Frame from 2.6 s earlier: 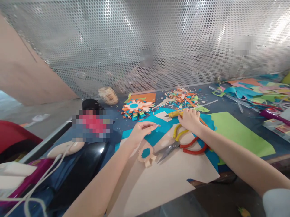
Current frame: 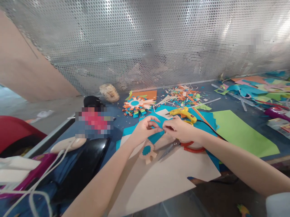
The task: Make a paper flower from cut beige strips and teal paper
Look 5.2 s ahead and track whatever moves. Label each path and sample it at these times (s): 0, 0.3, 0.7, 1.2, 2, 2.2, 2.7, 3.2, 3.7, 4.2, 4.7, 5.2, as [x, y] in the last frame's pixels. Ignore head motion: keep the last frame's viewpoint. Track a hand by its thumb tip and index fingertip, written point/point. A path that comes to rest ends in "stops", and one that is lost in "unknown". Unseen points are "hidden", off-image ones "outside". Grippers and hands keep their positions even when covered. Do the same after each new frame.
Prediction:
beige paper flower with teal center: [147, 150] [147, 150] [146, 149] [144, 152] [157, 128] [159, 126] [162, 126] [163, 122] [161, 125] [162, 128] stops
small teal paper strip: [163, 128] [164, 125] [164, 125] [164, 125] [170, 111] [168, 112] [166, 115] [168, 112] [168, 116] [167, 119] stops
left hand: [162, 128]/[158, 122] [148, 157]/[149, 141] [149, 158]/[150, 145] [145, 163]/[148, 147] [160, 128]/[155, 122] [159, 127]/[155, 122] [155, 129]/[160, 130] [156, 126]/[160, 124] [158, 124]/[155, 123] [160, 125]/[156, 124] stops
right hand: [165, 128]/[170, 134] [166, 125]/[171, 130] [166, 125]/[171, 131] [166, 125]/[172, 130] [174, 110]/[172, 114] [173, 111]/[170, 114] [171, 115]/[166, 117] [173, 112]/[169, 114] [170, 115]/[168, 118] [169, 118]/[168, 123] stops

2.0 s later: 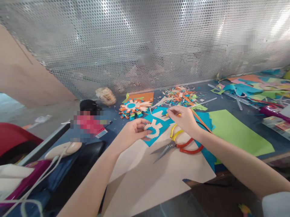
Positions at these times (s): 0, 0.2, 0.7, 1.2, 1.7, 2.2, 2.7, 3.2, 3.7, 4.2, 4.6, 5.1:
beige paper flower with teal center: [152, 130] [154, 128] [157, 128] [158, 124] [156, 127] [156, 130] stops
small teal paper strip: [165, 113] [163, 114] [160, 117] [163, 114] [162, 118] [162, 121] [163, 121] [162, 121] [162, 120] [162, 120] [161, 120] hidden
left hand: [155, 130]/[151, 124] [154, 129]/[151, 124] [150, 132]/[156, 132] [151, 129]/[155, 126] [153, 126]/[150, 125] [155, 127]/[151, 126] [155, 128]/[151, 128] stops
right hand: [169, 111]/[167, 115] [167, 113]/[165, 116] [165, 117]/[160, 119] [167, 114]/[163, 116] [165, 117]/[163, 120] [164, 120]/[163, 124] [164, 121]/[163, 125] [163, 120]/[161, 124] [162, 120]/[161, 125] [163, 120]/[162, 124] [164, 117]/[159, 118] [162, 124]/[159, 118]

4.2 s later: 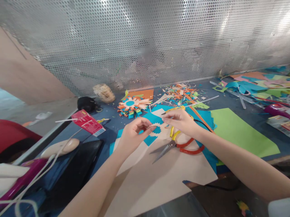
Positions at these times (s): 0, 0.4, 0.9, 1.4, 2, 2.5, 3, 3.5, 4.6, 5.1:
right hand: [163, 119]/[161, 123] [164, 116]/[159, 117] [161, 124]/[158, 117] [161, 123]/[159, 118] [160, 122]/[159, 118] [160, 124]/[158, 119] [161, 118]/[160, 119] [161, 119]/[160, 120] stops

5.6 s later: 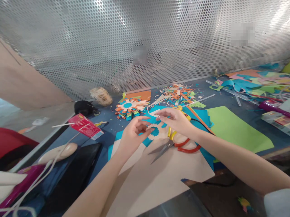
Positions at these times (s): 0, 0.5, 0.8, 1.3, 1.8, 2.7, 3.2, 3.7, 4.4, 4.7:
beige paper flower with teal center: [155, 131] [155, 133] [155, 134] [156, 134] [156, 135] [152, 128] [152, 131] [152, 130] [151, 127] [151, 126]
left hand: [154, 129]/[149, 119] [154, 130]/[151, 117] [155, 131]/[152, 120] [155, 131]/[148, 114] [157, 132]/[151, 117] [152, 126]/[144, 111] [150, 125]/[147, 119] [149, 124]/[145, 115] [148, 123]/[141, 115] [148, 124]/[142, 116]
right hand: [159, 118]/[154, 115] [159, 122]/[156, 119] [160, 124]/[155, 121] [162, 124]/[155, 121] [164, 125]/[155, 122] [158, 124]/[159, 123] [157, 126]/[157, 126] [158, 125]/[158, 126] [156, 124]/[156, 120] [157, 124]/[157, 121]

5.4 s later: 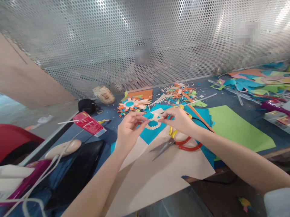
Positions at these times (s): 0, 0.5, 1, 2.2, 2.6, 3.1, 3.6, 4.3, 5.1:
beige paper flower with teal center: [153, 124] [153, 124] [153, 125] [152, 120] [155, 127] [157, 127] [157, 126] [165, 107] [162, 130]
left hand: [149, 121]/[143, 115] [149, 122]/[144, 115] [149, 122]/[145, 116] [150, 133]/[154, 134] [152, 124]/[147, 120] [150, 120]/[148, 118] [149, 119]/[149, 117] [153, 125]/[152, 120] [154, 128]/[157, 116]
right hand: [159, 120]/[160, 122] [160, 121]/[160, 123] [159, 123]/[161, 127] [157, 119]/[158, 121] [158, 123]/[158, 120] [158, 124]/[162, 122] [159, 124]/[162, 122] [168, 104]/[172, 106] [167, 118]/[166, 117]

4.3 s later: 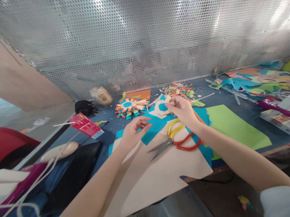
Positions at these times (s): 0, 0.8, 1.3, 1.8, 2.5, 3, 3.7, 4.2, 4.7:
yellow hot glue gun: [178, 109] [178, 109] [176, 110] [172, 105] [164, 108] stops
beige paper flower with teal center: [163, 107] [160, 131] stops
small teal paper strip: hidden [154, 121] [150, 122] [146, 120] stops
left hand: [151, 126]/[150, 120] [153, 128]/[155, 116] [151, 125]/[150, 116] [149, 122]/[143, 114] [147, 122]/[142, 116] stops
right hand: [166, 104]/[170, 106] [165, 119]/[164, 117] [171, 114]/[181, 109] [173, 110]/[178, 106] [168, 115]/[171, 109] stops

